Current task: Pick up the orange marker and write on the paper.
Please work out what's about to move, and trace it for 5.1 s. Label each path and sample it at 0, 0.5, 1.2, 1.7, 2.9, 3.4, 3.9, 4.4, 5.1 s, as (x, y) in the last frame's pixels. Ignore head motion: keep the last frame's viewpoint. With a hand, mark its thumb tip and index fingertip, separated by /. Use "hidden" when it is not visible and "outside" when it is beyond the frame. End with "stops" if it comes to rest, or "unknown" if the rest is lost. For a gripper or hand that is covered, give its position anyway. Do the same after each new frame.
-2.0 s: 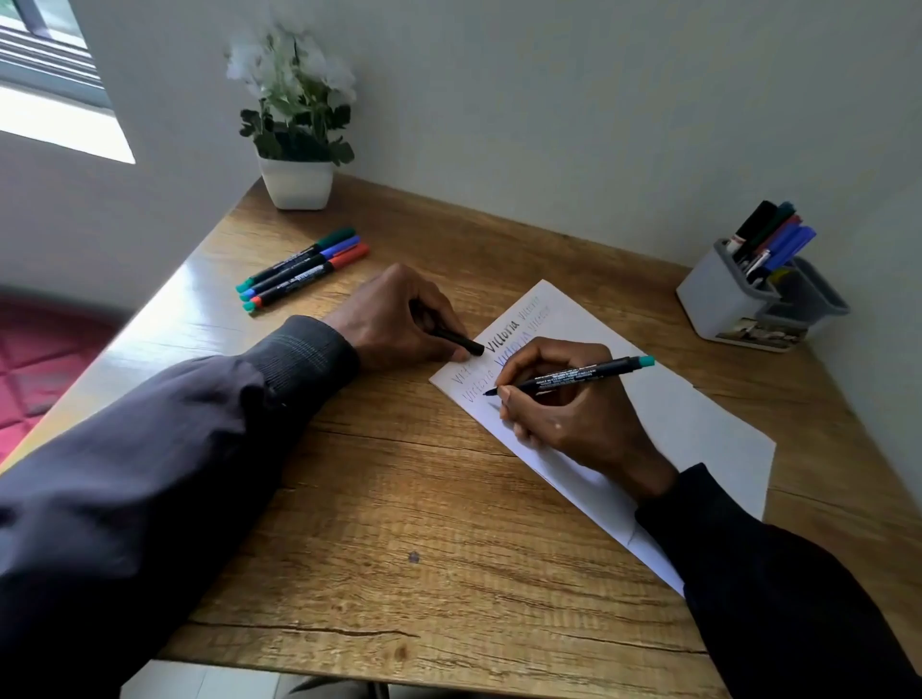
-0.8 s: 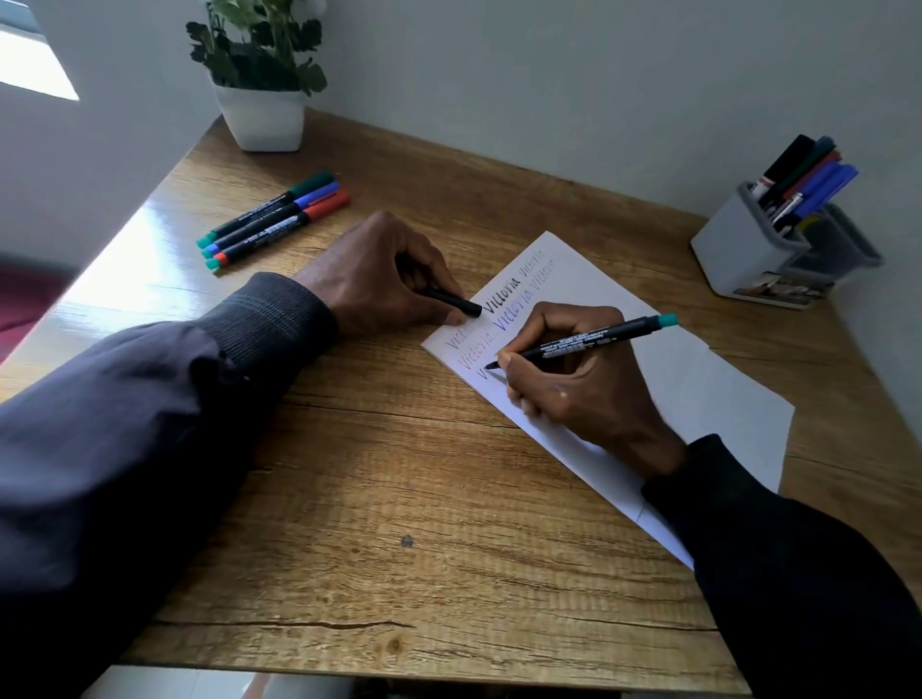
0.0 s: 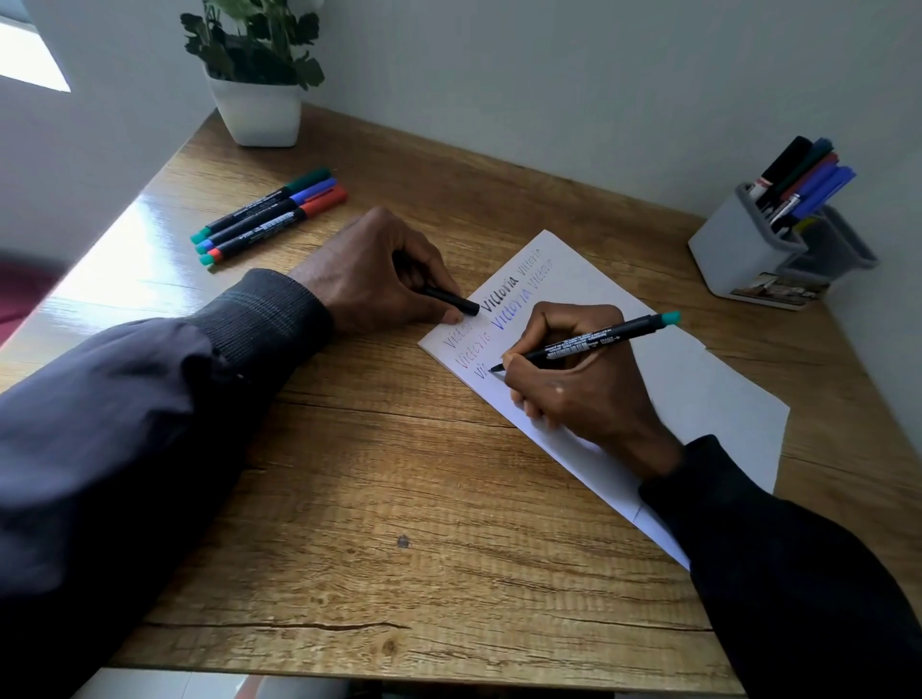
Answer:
black marker: (586, 342) (588, 341) (589, 338) (593, 337) (627, 307) (667, 273) (724, 302) (736, 318) (752, 288)
black marker cap: (452, 300) (452, 299) (452, 299) (452, 299) (453, 300) (461, 274) (526, 265) (578, 280) (661, 244)
left hand: (462, 312)/(461, 298) (463, 314)/(461, 298) (462, 312)/(460, 297) (463, 312)/(461, 297) (463, 314)/(462, 296) (460, 283)/(466, 270) (519, 281)/(530, 255) (573, 300)/(584, 274) (666, 264)/(664, 250)
right hand: (503, 357)/(518, 368) (505, 350)/(521, 364) (507, 341)/(521, 357) (513, 340)/(528, 355) (546, 308)/(550, 318) (628, 258)/(584, 253) (688, 280)/(656, 274) (701, 298)/(677, 296) (790, 268)/(719, 276)

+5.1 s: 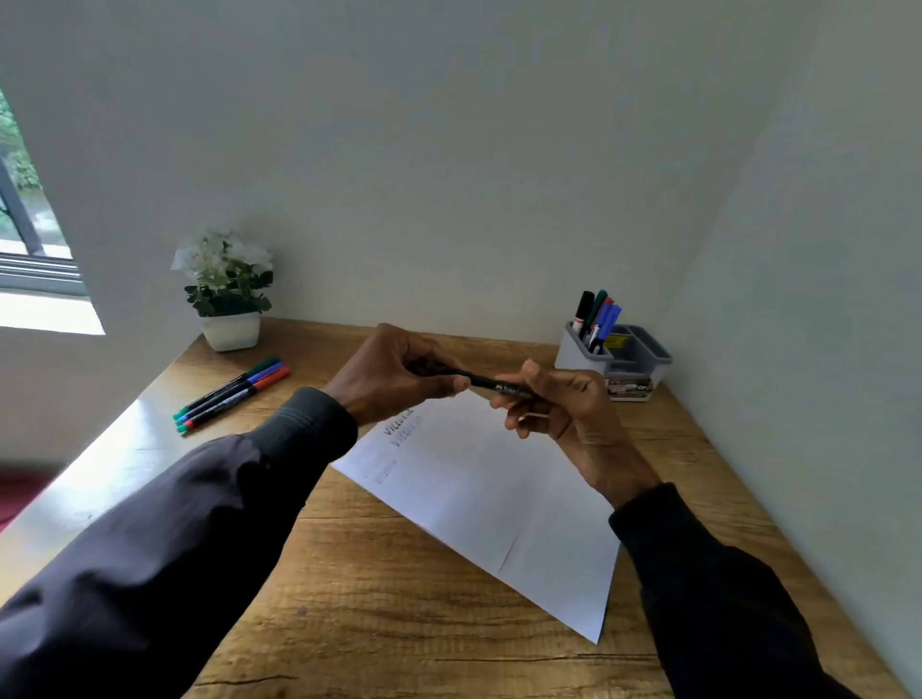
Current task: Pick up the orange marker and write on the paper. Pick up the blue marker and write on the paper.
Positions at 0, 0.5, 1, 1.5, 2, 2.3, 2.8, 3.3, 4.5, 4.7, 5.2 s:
black marker: (504, 388) (579, 350) (628, 309) (616, 333) (616, 332) (608, 340) stops
black marker cap: (444, 372) (602, 304) (646, 280) (632, 310) (630, 312) (618, 321) stops
orange marker: (228, 404) (228, 404) (228, 404) (228, 404) (228, 404) (228, 404) (228, 404) (228, 404) (425, 350) (452, 363) (455, 368)
orange marker cap: (272, 379) (272, 379) (272, 379) (272, 379) (272, 379) (272, 379) (272, 379) (272, 379) (373, 366) (395, 373) (386, 378)
left hand: (462, 382)/(463, 374) (502, 357)/(503, 350) (444, 364)/(446, 360) (428, 369)/(433, 364) (403, 374)/(409, 366) (391, 380)/(396, 369) (346, 390)/(352, 384) (204, 404)/(208, 401) (367, 382)/(368, 364) (393, 381)/(399, 366) (381, 379)/(389, 386)
right hand: (522, 373)/(500, 384) (575, 343)/(578, 343) (618, 311)/(626, 314) (610, 332)/(622, 334) (617, 326)/(622, 334) (603, 343)/(617, 340) (481, 379)/(487, 376) (326, 383)/(324, 376) (390, 362)/(387, 355) (409, 351)/(409, 371) (436, 354)/(400, 368)

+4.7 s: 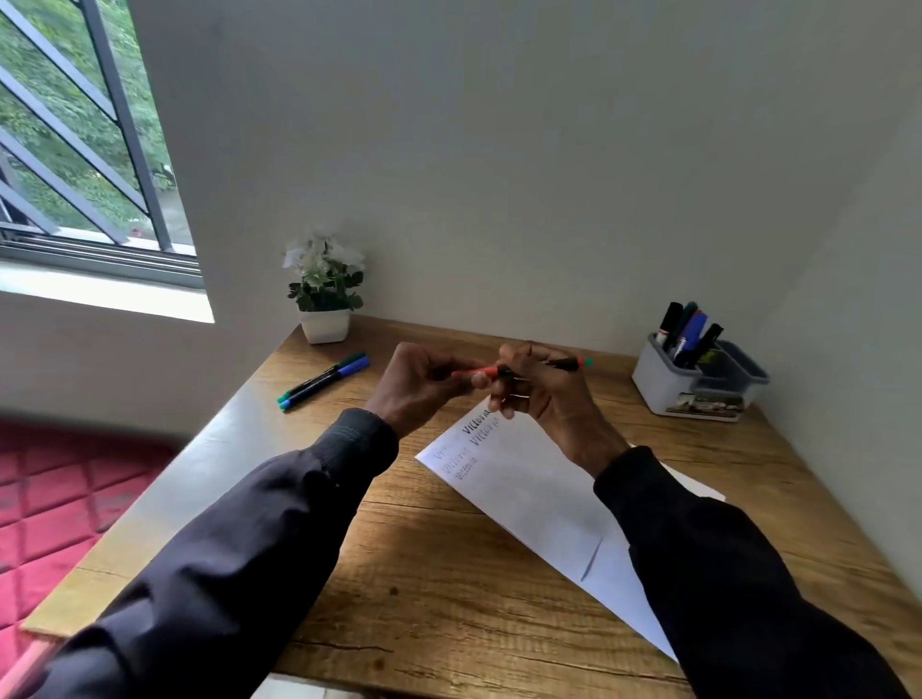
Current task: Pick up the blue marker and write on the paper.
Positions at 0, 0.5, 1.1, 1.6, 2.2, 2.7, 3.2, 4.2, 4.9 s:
orange marker: (540, 368) (540, 373) (550, 413) (546, 426) stops
orange marker cap: (480, 373) (470, 378) (438, 380) stops
left hand: (481, 381)/(486, 367) (466, 379)/(474, 386) (453, 384)/(449, 378) (454, 421)/(460, 409) stops
right hand: (499, 353)/(497, 372) (525, 358)/(487, 369) (509, 418)/(495, 419) (500, 430)/(501, 433) (493, 440)/(498, 445) (495, 443)/(502, 448) (496, 434)/(503, 443) stops

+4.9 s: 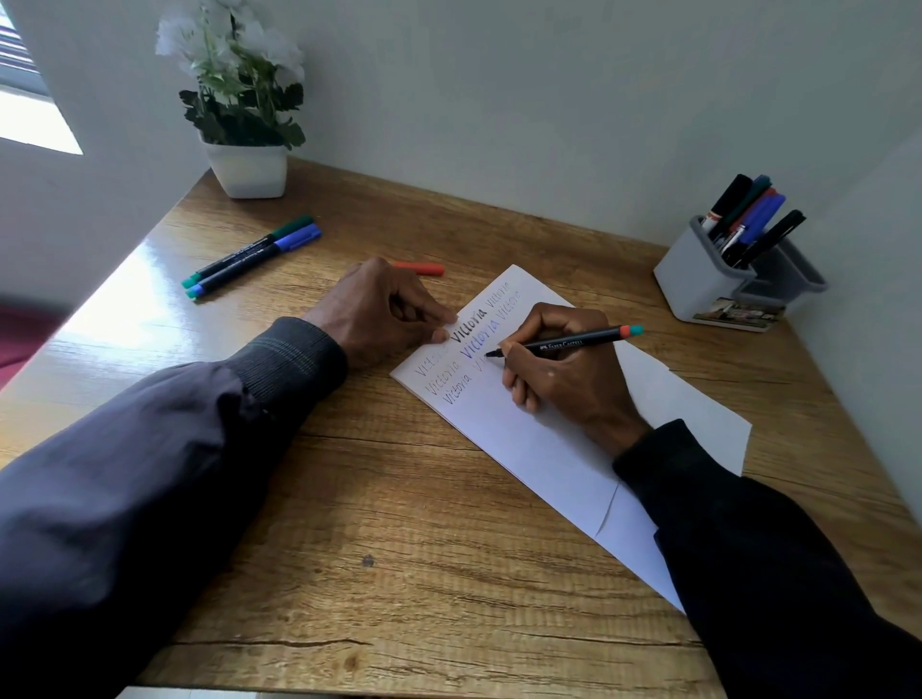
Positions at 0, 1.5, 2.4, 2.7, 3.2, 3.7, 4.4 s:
orange marker: (566, 342) (572, 336) (575, 332) (574, 329) (577, 326) (586, 323) (599, 299)
left hand: (438, 334)/(451, 312) (439, 333)/(452, 310) (442, 334)/(455, 311) (442, 333)/(455, 310) (440, 337)/(455, 312) (440, 335)/(453, 313) (425, 275)/(421, 244)
right hand: (504, 341)/(513, 355) (511, 336)/(518, 349) (516, 335)/(523, 348) (517, 331)/(524, 344) (523, 328)/(525, 339) (528, 327)/(531, 338) (555, 291)/(552, 287)

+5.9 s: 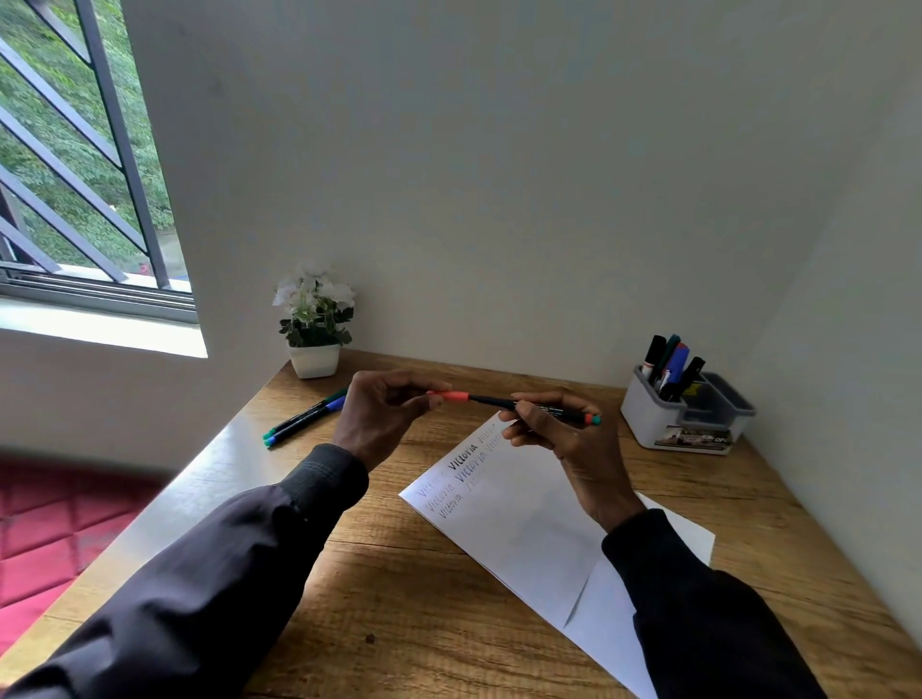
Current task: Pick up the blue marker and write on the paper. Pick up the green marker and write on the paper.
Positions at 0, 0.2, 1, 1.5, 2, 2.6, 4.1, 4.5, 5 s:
orange marker: (530, 409) (530, 410) (538, 414) (587, 406) (717, 353) (691, 372) (678, 396) stops
orange marker cap: (448, 396) (459, 399) (488, 403) (569, 363) (748, 324) (707, 350) (690, 377) stops
blue marker: (304, 424) (304, 424) (304, 424) (304, 424) (304, 424) (304, 424) (304, 424) (302, 422) (388, 381)
blue marker cap: (337, 404) (337, 404) (337, 404) (337, 404) (337, 404) (337, 404) (337, 404) (337, 405) (413, 410)
left hand: (438, 402)/(443, 384) (448, 404)/(455, 386) (476, 403)/(484, 390) (511, 390)/(507, 370) (484, 400)/(483, 382) (470, 403)/(470, 385) (294, 431)/(290, 416) (269, 442)/(265, 429) (311, 414)/(310, 414)
right hand: (523, 405)/(516, 398) (518, 409)/(514, 401) (522, 413)/(522, 409) (581, 400)/(579, 401) (711, 351)/(719, 353) (688, 358)/(701, 365) (392, 419)/(397, 415) (342, 423)/(323, 409) (402, 398)/(388, 394)

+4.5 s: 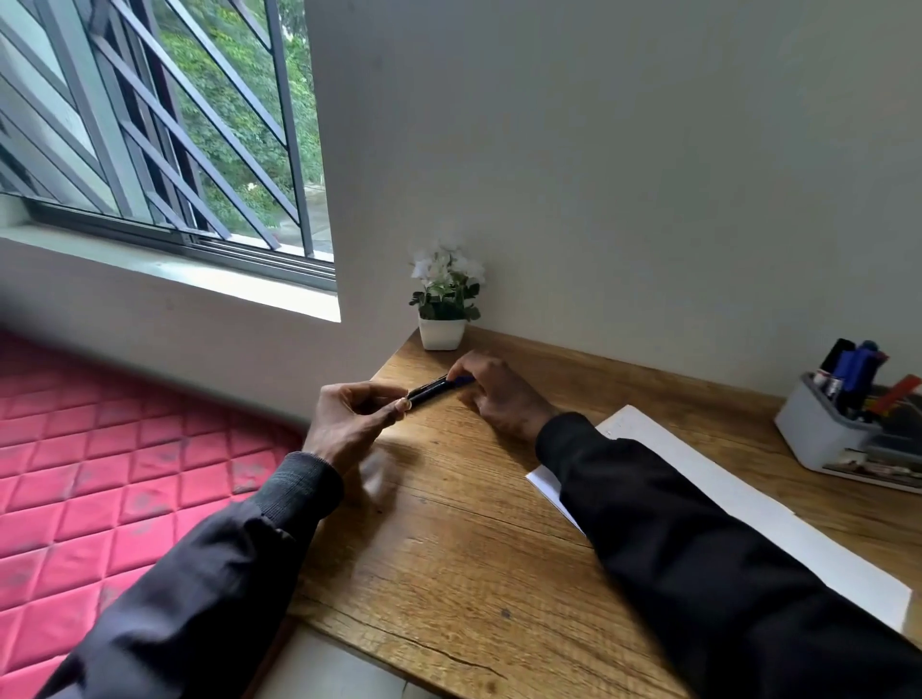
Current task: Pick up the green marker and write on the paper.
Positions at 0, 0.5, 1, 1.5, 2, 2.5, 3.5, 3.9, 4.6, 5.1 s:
blue marker: (434, 392) (521, 361) (665, 372) (684, 402) (718, 430) (692, 441) (687, 443) (689, 442) stops
blue marker cap: (462, 379) (539, 393) (596, 384) (606, 396) (597, 417) (596, 432) stops
left hand: (410, 407)/(406, 395) (450, 385)/(447, 385) (593, 399)/(591, 382) (593, 402)/(602, 390) (593, 421)/(593, 415) (597, 438)/(593, 425) stops
right hand: (467, 397)/(450, 381) (530, 379)/(516, 374) (620, 378)/(619, 386) (651, 388)/(612, 397) (661, 425)/(647, 425) (641, 447)/(645, 447) (638, 451)/(644, 455) (641, 447)/(649, 454) (645, 443)/(653, 447) (646, 442)/(655, 447)

